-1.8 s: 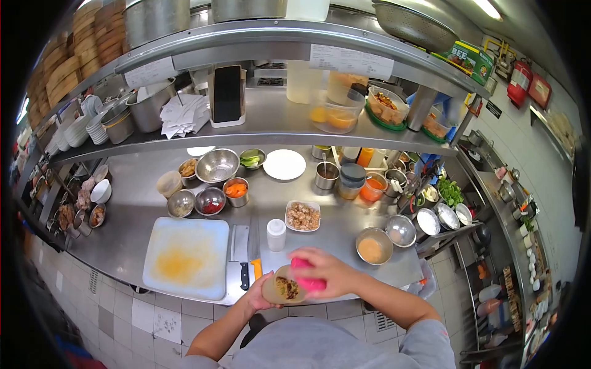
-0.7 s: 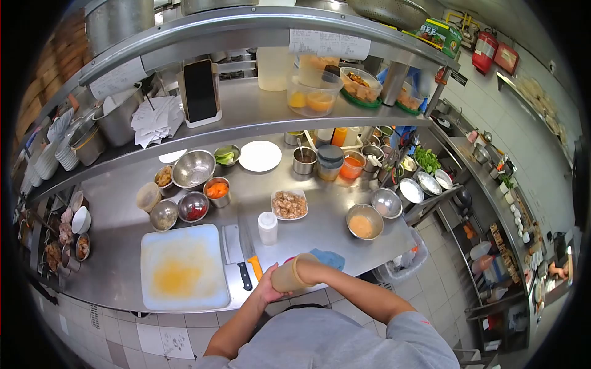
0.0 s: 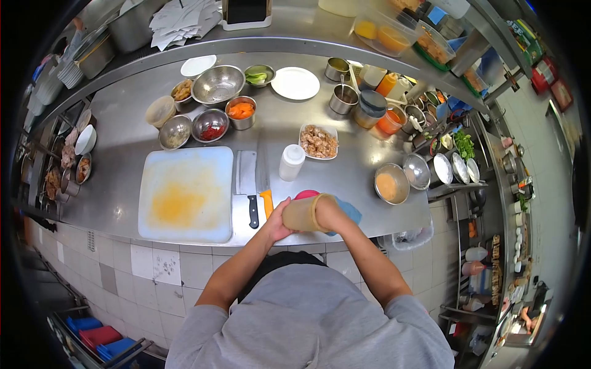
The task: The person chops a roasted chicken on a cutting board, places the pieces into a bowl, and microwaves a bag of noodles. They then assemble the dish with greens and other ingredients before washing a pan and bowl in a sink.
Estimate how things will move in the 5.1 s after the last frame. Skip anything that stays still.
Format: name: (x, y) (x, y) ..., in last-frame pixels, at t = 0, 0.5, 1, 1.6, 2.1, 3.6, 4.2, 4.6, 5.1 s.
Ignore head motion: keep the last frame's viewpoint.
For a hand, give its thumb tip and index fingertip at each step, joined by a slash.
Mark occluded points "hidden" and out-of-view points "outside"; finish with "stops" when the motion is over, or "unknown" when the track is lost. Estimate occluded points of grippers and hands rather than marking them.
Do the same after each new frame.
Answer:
tall translucent plastic container: (307, 214) (307, 209) (300, 208) (310, 215) (312, 214) (301, 205) (314, 206) (307, 199) (333, 14)
pink round lid: (307, 195) (307, 195) (307, 195) (307, 195) (307, 195) hidden (350, 193) (333, 187) outside
left hand: (287, 197)/(303, 203) (283, 197)/(300, 201) (275, 196)/(294, 195) (293, 201)/(311, 203) (294, 200)/(311, 203) (278, 195)/(296, 195) (292, 195)/(310, 197) (279, 193)/(295, 188) (258, 119)/(255, 103)
right hand: (305, 219)/(302, 210) (327, 141)/(319, 136) (330, 132)/(326, 126) (309, 221)/(310, 218) (306, 223)/(307, 219) (322, 147)/(319, 140) (348, 202)/(344, 185) (328, 212)/(334, 180) (336, 6)/outside

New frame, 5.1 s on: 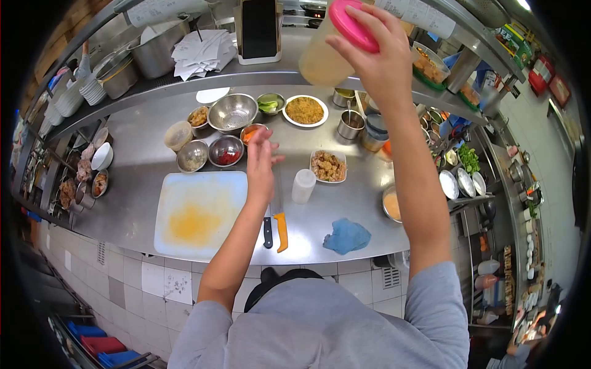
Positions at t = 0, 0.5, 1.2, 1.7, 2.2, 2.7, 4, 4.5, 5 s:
tall translucent plastic container: (334, 50) (321, 42) (321, 42) (321, 42) (321, 42) (321, 42) hidden hidden hidden
pink round lid: (355, 24) hidden hidden (323, 4) (323, 4) hidden hidden hidden hidden
white squeeze bottle: (304, 185) (307, 182) (287, 175) (287, 179) (287, 179) (287, 179) (287, 179) hidden hidden
square white bowl of chicken: (328, 167) (328, 167) (330, 164) (349, 186) (381, 245) (387, 288) outside outside outside
round white plate for omelette: (305, 111) (305, 111) (305, 111) (305, 123) (305, 129) (309, 110) (355, 156) (433, 330) outside
left hand: (273, 145)/(270, 131) (311, 196)/(301, 167) (303, 170)/(291, 153) (281, 113)/(277, 114) (289, 117)/(289, 115) (294, 112)/(297, 110) (325, 163)/(328, 155) (408, 323)/(415, 313) outside
right hand: (335, 48)/(354, 8) (326, 63)/(339, 36) (334, 178)/(333, 180) (359, 203)/(358, 201) (381, 267)/(382, 263) (377, 305)/(379, 302) outside outside outside

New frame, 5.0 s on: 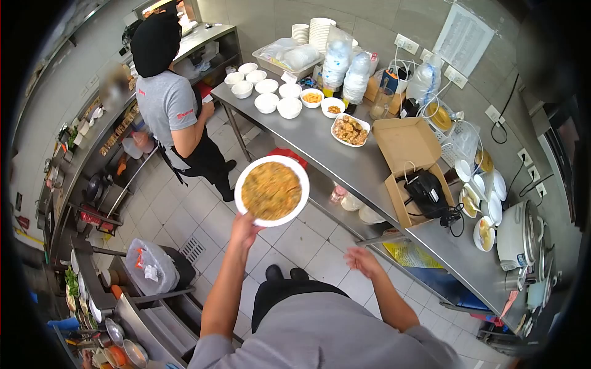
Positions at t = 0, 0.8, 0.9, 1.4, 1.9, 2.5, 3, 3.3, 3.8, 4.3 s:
round white plate for omelette: (272, 190) (300, 129) (300, 124) (333, 121) (358, 149) (358, 149) (358, 149) (358, 149) (358, 149) hidden
left hand: (255, 213)/(254, 202) (288, 157)/(287, 150) (291, 154)/(289, 147) (294, 146)/(286, 142) (301, 176)/(300, 172) (336, 259)/(337, 253) (345, 270)/(345, 264) (370, 272)/(371, 267) (388, 276)/(389, 273) (368, 272)/(370, 272)
right hand: (352, 250)/(348, 249) (373, 183)/(378, 175) (373, 180)/(378, 171) (367, 198)/(367, 197) (356, 308)/(355, 308) (375, 325)/(374, 324) (381, 346)/(384, 347) (373, 356)/(379, 354) (349, 356)/(352, 358) (286, 352)/(286, 354)

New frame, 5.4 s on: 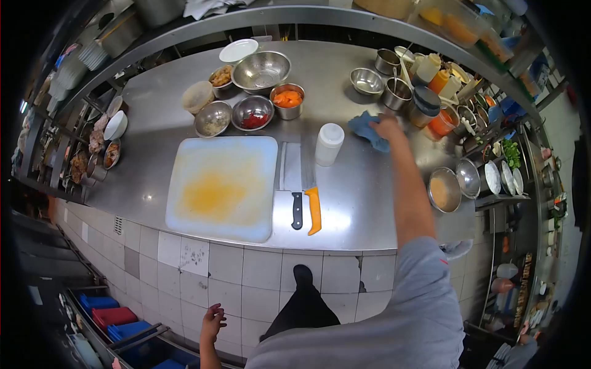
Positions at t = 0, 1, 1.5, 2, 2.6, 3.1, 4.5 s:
blue cleaning cloth: (370, 130) (361, 224) (378, 118) (417, 233) (404, 299) (393, 254) (382, 219)
left hand: (223, 313)/(220, 306) (258, 292)/(259, 285) (275, 309)/(273, 303) (302, 298)/(302, 292) (407, 320)/(405, 302) (416, 268)/(408, 260) (293, 288)/(291, 283)
right hand: (369, 125)/(375, 117) (362, 238)/(361, 222) (382, 121)/(376, 115) (432, 241)/(428, 236) (423, 291)/(418, 288) (441, 301)/(445, 270) (393, 268)/(393, 258)

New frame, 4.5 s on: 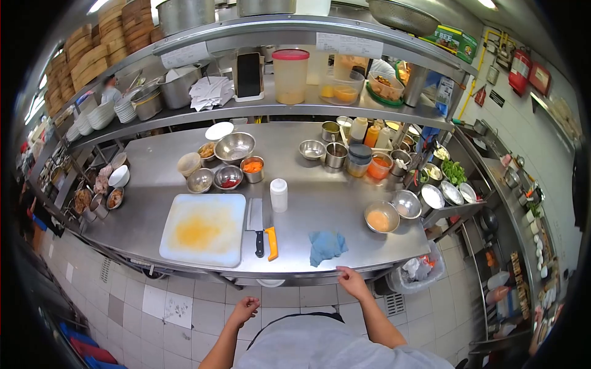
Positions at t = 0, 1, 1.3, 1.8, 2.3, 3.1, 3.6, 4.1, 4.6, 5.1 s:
small steel bowl: (312, 150) (312, 150) (312, 150) (312, 150) (312, 150) (312, 150) (312, 150) (312, 150) (309, 157) (314, 197)
left hand: (259, 303)/(258, 301) (300, 198)/(297, 196) (331, 94)/(330, 90) (332, 252)/(334, 243) (350, 249)/(346, 240) (235, 326)/(232, 318) (190, 361)/(194, 361) (189, 331)/(188, 329) (216, 304)/(215, 302) (248, 286)/(250, 285)
right hand: (339, 278)/(337, 270) (412, 152)/(410, 148) (402, 89)/(397, 82) (424, 202)/(422, 202) (423, 328)/(421, 329) (348, 300)/(348, 295) (297, 244)/(300, 246) (314, 189)/(320, 181) (307, 164)/(306, 162) (311, 217)/(309, 212)

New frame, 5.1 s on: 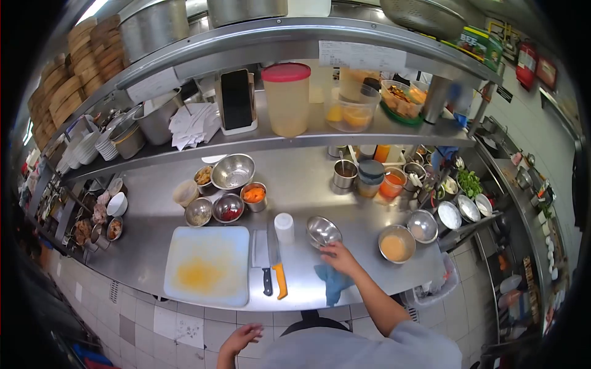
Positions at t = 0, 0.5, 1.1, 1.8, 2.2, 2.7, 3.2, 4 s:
small steel bowl: (324, 233) (329, 328) (453, 328) (516, 284) (537, 238) (526, 209) (526, 197) (526, 197)
left hand: (258, 331)/(260, 327) (317, 335)/(319, 326) (448, 331)/(459, 314) (513, 265)/(512, 261) (524, 200)/(523, 199) (510, 160)/(508, 159) (486, 135)/(485, 129) (479, 134)/(480, 135)
right hand: (321, 255)/(319, 249) (344, 354)/(341, 348) (459, 328)/(461, 319) (518, 290)/(515, 290) (540, 241)/(537, 243) (530, 206)/(531, 209) (504, 148)/(500, 149) (491, 132)/(492, 133)

